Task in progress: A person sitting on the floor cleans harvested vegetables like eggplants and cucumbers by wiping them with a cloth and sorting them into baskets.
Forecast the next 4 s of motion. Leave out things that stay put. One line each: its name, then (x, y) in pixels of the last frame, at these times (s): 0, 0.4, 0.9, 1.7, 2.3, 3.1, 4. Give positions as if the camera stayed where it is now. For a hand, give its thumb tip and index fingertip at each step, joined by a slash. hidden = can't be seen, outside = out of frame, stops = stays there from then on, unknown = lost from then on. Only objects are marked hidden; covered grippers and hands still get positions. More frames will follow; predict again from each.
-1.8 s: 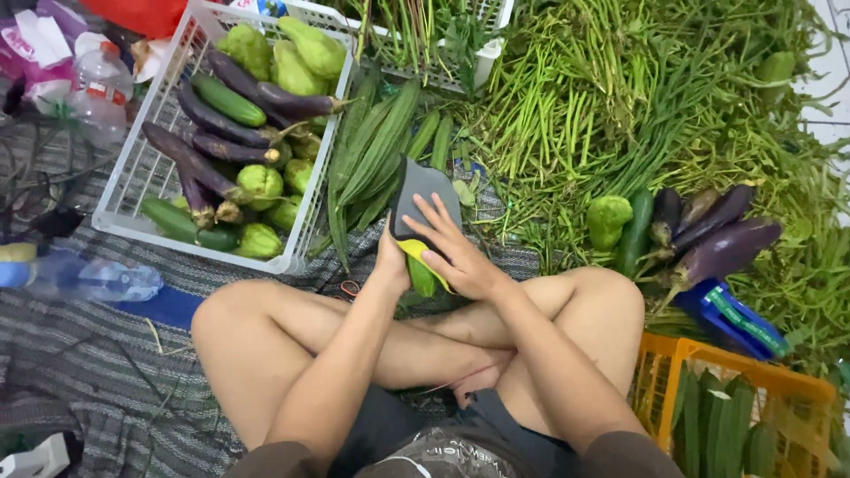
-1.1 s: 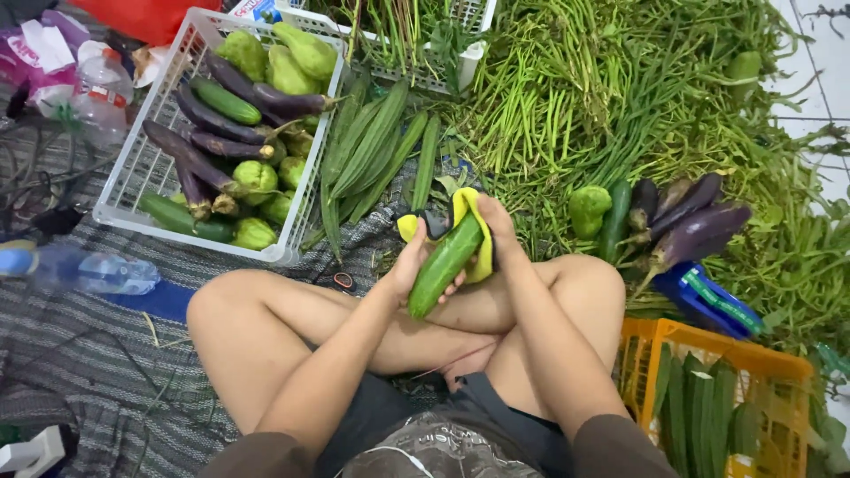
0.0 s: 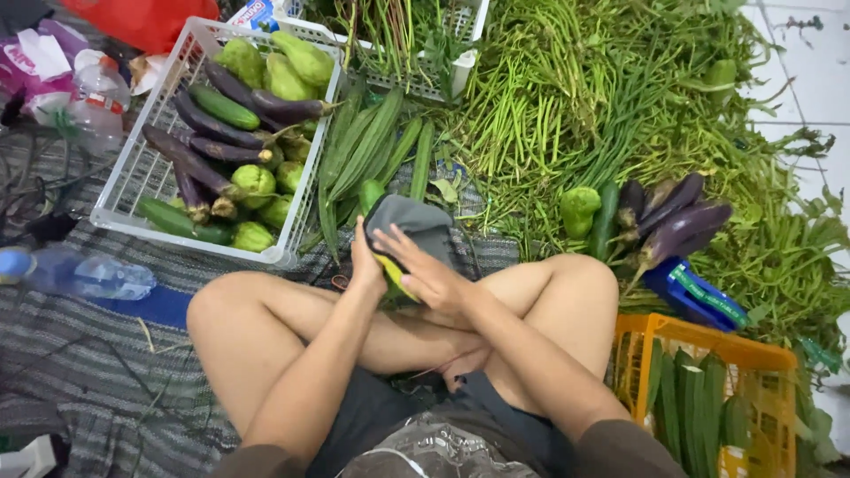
green cucumber: (379, 228) (434, 273) (443, 246) (429, 230) (412, 249) (438, 236) (441, 244)
yellow and gray cloth: (409, 239) (434, 239) (445, 225) (436, 221) (426, 204) (441, 221) (447, 217)
left hand: (359, 214)/(380, 227) (429, 237)/(443, 265) (438, 229)/(443, 236) (420, 226)/(427, 232) (403, 225)/(417, 234) (428, 235)/(430, 234) (422, 237)/(446, 250)
right hand: (400, 277)/(378, 237) (441, 197)/(446, 220) (492, 177)/(482, 192) (444, 183)/(438, 174) (407, 219)/(403, 190) (464, 179)/(454, 180) (477, 184)/(471, 193)

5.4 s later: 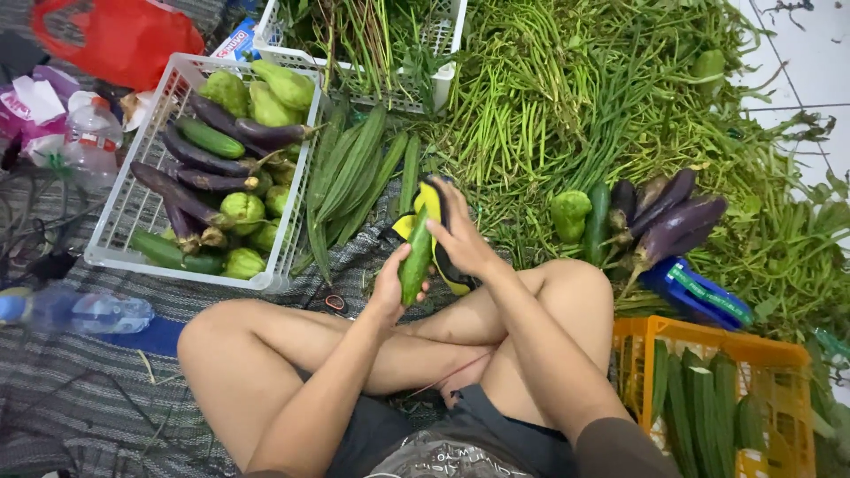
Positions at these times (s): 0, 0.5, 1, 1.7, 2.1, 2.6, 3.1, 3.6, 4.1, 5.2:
green cucumber: (417, 255) (428, 249) (435, 252) (439, 248) (435, 257) (429, 262) (450, 262) (457, 246) (454, 234) (408, 223)
yellow and gray cloth: (432, 228) (431, 233) (432, 233) (434, 232) (432, 223) (430, 225) (434, 231) (437, 222) (436, 215) (424, 203)
left hand: (405, 245)/(421, 246) (433, 258)/(422, 248) (444, 267)/(424, 243) (446, 263)/(426, 239) (439, 254)/(431, 248) (423, 240)/(445, 256) (452, 256)/(450, 255) (444, 246)/(457, 265) (451, 249)/(446, 258) (397, 233)/(404, 230)
right hand: (424, 214)/(431, 175) (432, 217)/(435, 196) (436, 215)/(448, 198) (451, 208)/(451, 211) (453, 209)/(448, 207) (477, 200)/(468, 199) (449, 205)/(454, 200) (488, 179)/(474, 197) (478, 175)/(472, 193) (408, 205)/(414, 168)

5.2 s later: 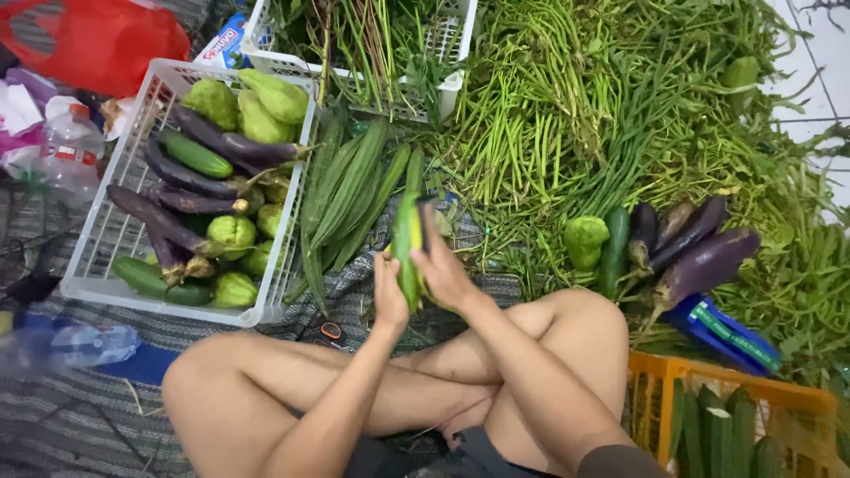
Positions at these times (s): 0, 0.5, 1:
green cucumber: (405, 250) (433, 282) (405, 287)
yellow and gray cloth: (421, 239) (426, 252) (405, 257)
left hand: (393, 261)/(400, 257) (424, 281)/(424, 277) (411, 279)/(403, 270)
right hand: (403, 244)/(411, 198) (447, 226)/(449, 207) (414, 270)/(405, 242)

